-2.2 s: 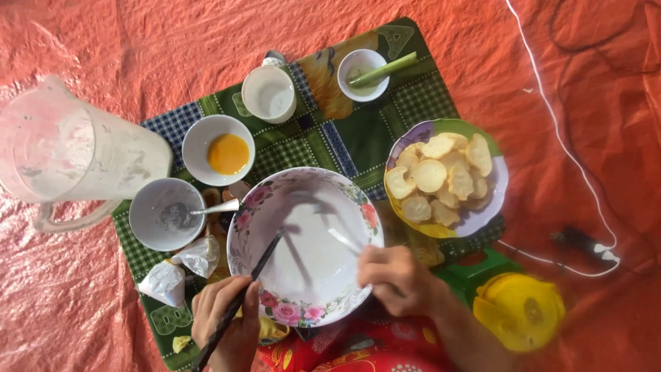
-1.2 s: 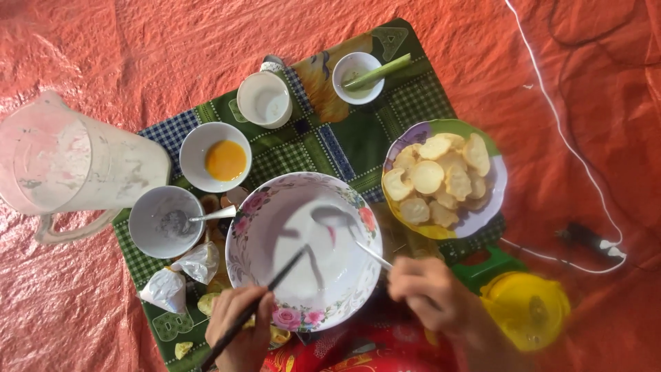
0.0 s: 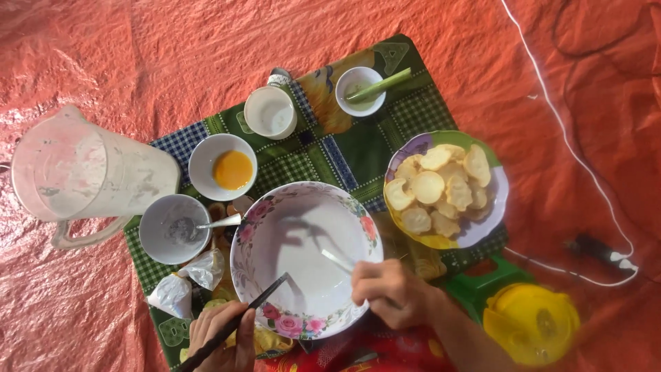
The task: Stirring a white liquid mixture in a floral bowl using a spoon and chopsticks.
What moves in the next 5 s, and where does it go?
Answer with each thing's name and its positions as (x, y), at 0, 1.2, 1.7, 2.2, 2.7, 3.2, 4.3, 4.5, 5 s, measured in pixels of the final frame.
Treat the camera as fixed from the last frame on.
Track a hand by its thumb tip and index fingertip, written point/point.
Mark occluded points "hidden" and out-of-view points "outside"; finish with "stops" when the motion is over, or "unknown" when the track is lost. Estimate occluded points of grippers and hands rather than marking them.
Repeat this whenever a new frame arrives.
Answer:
metal stirring spoon: (339, 261) (366, 294) (355, 299) (359, 295) (350, 291) (336, 282) (333, 267) (352, 304) (332, 277)
pair of black chopsticks: (233, 323) (258, 320) (247, 325) (248, 319) (249, 312) (245, 312) (245, 324) (230, 330) (239, 324)
left hand: (249, 310)/(244, 305) (271, 309)/(267, 304) (261, 316)/(254, 310) (262, 310)/(255, 306) (261, 307)/(257, 304) (262, 302)/(256, 297) (238, 334)/(233, 331) (212, 358)/(208, 353) (226, 334)/(221, 332)
right hand: (374, 295)/(368, 305) (402, 319)/(403, 335) (387, 322)/(390, 335) (391, 318)/(389, 334) (386, 318)/(381, 331) (373, 311)/(365, 323) (365, 300)/(358, 310) (396, 340)/(394, 345) (363, 309)/(355, 320)

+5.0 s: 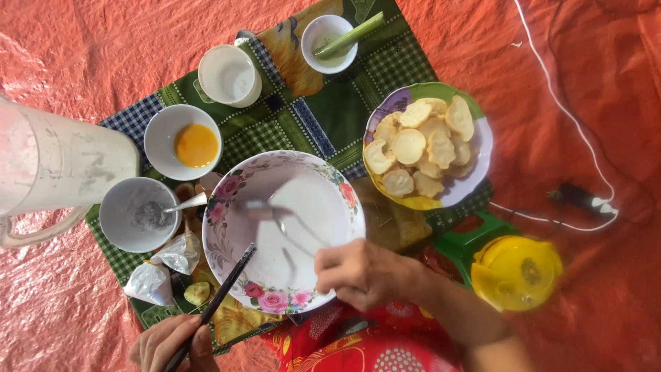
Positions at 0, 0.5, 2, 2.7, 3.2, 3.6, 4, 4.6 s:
metal stirring spoon: (306, 249) (331, 234) (356, 233) (328, 244) (326, 232) (357, 243) (343, 266) (367, 249)
pair of black chopsticks: (213, 307) (215, 309) (232, 291) (217, 286) (217, 294) (231, 308) (230, 308) (250, 300)
left hand: (199, 319)/(194, 317) (220, 302)/(217, 300) (254, 275)/(246, 272) (231, 269)/(228, 267) (236, 278)/(228, 275) (250, 291)/(246, 290) (243, 300)/(239, 297) (260, 295)/(255, 292)
right hand: (341, 279)/(333, 291) (364, 268)/(359, 280) (387, 260)/(383, 276) (360, 272)/(353, 283) (356, 264)/(351, 278) (385, 273)/(380, 287) (381, 294)/(377, 307) (404, 277)/(396, 293)

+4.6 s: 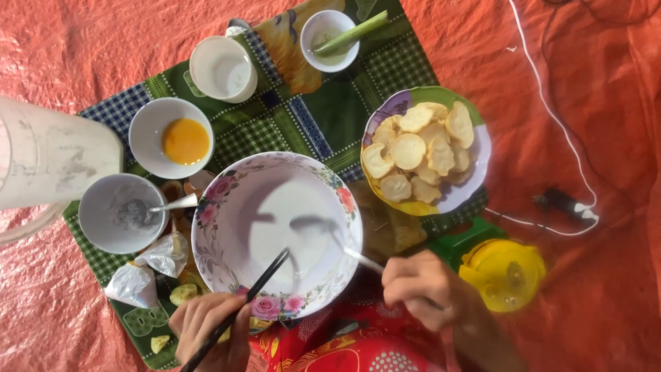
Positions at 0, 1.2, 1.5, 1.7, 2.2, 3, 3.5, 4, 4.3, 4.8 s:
metal stirring spoon: (362, 258) (345, 234) (349, 267) (361, 235) (371, 239) (332, 254) (332, 242) (335, 239) (367, 261) (378, 261)
pair of black chopsticks: (238, 309) (228, 297) (234, 304) (231, 286) (242, 292) (216, 274) (223, 270) (224, 286) (248, 303) (254, 303)
left hand: (249, 303)/(244, 300) (246, 286)/(241, 283) (228, 304)/(225, 302) (235, 286)/(228, 282) (239, 292)/(235, 290) (220, 277)/(212, 275) (228, 275)/(218, 271) (236, 274)/(231, 277) (252, 301)/(246, 302) (254, 304)/(247, 300)
right hand: (399, 288)/(391, 305) (374, 269)/(366, 283) (389, 296)/(382, 310) (390, 267)/(383, 283) (402, 270)/(391, 284) (372, 286)/(361, 297) (366, 276)/(355, 286) (371, 276)/(358, 287) (404, 294)/(394, 305) (409, 292)/(399, 303)

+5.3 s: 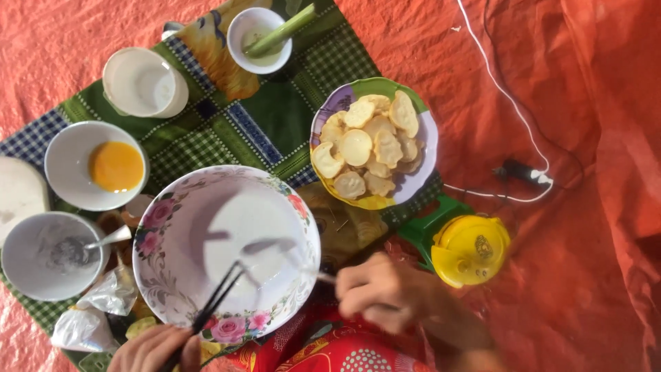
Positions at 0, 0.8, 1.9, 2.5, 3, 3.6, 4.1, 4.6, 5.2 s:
metal stirring spoon: (320, 275) (281, 247) (293, 250) (283, 257) (291, 274) (295, 333) (288, 348) (322, 347) (298, 338)
pair of black chopsticks: (198, 325) (166, 331) (172, 321) (169, 317) (173, 321) (183, 361) (179, 336) outside outside
left hand: (194, 329)/(187, 328) (182, 315)/(174, 317) (189, 306)/(182, 306) (179, 306)/(172, 306) (181, 312)/(176, 314) (191, 344)/(188, 347) (186, 333)/(183, 329) (205, 366)/(205, 362) (173, 371)/(172, 370)
right hand: (358, 301)/(350, 315) (316, 280)/(308, 294) (327, 281)/(317, 295) (322, 288)/(307, 302) (331, 297)/(321, 312) (335, 360)/(340, 371) (320, 370)/outside (359, 356)/outside (333, 357)/(334, 367)

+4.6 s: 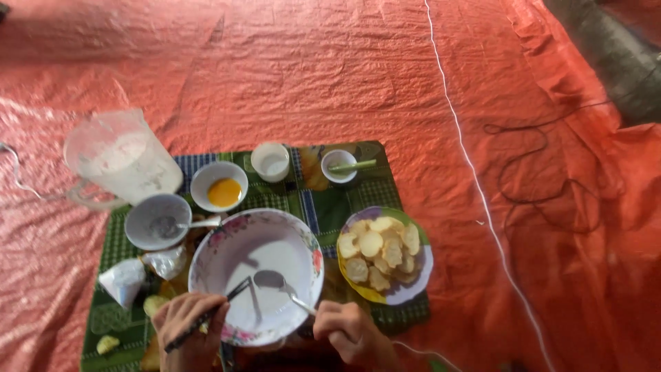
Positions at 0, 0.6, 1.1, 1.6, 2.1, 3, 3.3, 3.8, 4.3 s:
metal stirring spoon: (306, 307) (292, 301) (278, 284) (294, 280) (311, 275) (300, 269) (280, 277) (294, 282) (300, 282)
pair of black chopsticks: (212, 311) (197, 296) (193, 286) (200, 280) (207, 274) (196, 286) (197, 288) (198, 300) (199, 304)
left hand: (225, 301)/(224, 301) (213, 286)/(212, 286) (208, 278)/(208, 278) unknown
right hand: (325, 327)/(320, 339) (308, 318)/(305, 330) (291, 303)/(288, 317) unknown

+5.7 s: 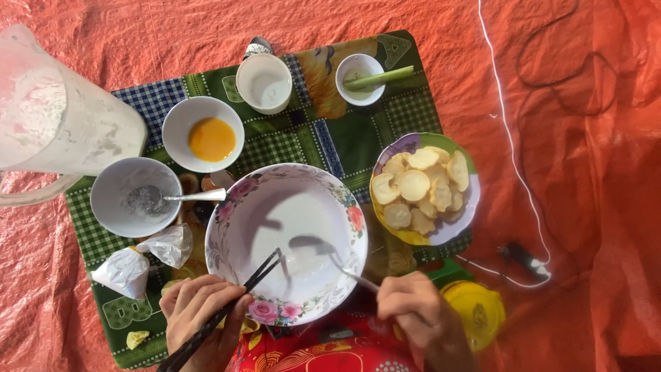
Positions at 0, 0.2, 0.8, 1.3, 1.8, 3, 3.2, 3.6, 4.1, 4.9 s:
metal stirring spoon: (358, 279) (351, 257) (343, 279) (329, 264) (353, 247) (349, 270) (367, 261) (368, 271) (355, 283) (349, 246)
pair of black chopsticks: (226, 309) (221, 292) (220, 302) (215, 299) (210, 311) (233, 289) (230, 293) (223, 301) (201, 307) (226, 282)
left hand: (248, 294)/(244, 294) (243, 275)/(238, 274) (242, 287)/(238, 284) (233, 286)/(231, 284) (226, 294)/(224, 299) (253, 271)/(248, 274) (250, 277)/(247, 280) (245, 283)/(242, 286) (213, 292)/(210, 296) (248, 267)/(244, 269)
right hand: (392, 305)/(383, 320) (374, 289)/(367, 300) (375, 302)/(367, 318) (356, 287)/(346, 300) (374, 275)/(367, 286) (377, 295)/(370, 308) (393, 289)/(386, 304) (398, 296)/(391, 310) (384, 305)/(385, 324) (371, 277)/(362, 286)

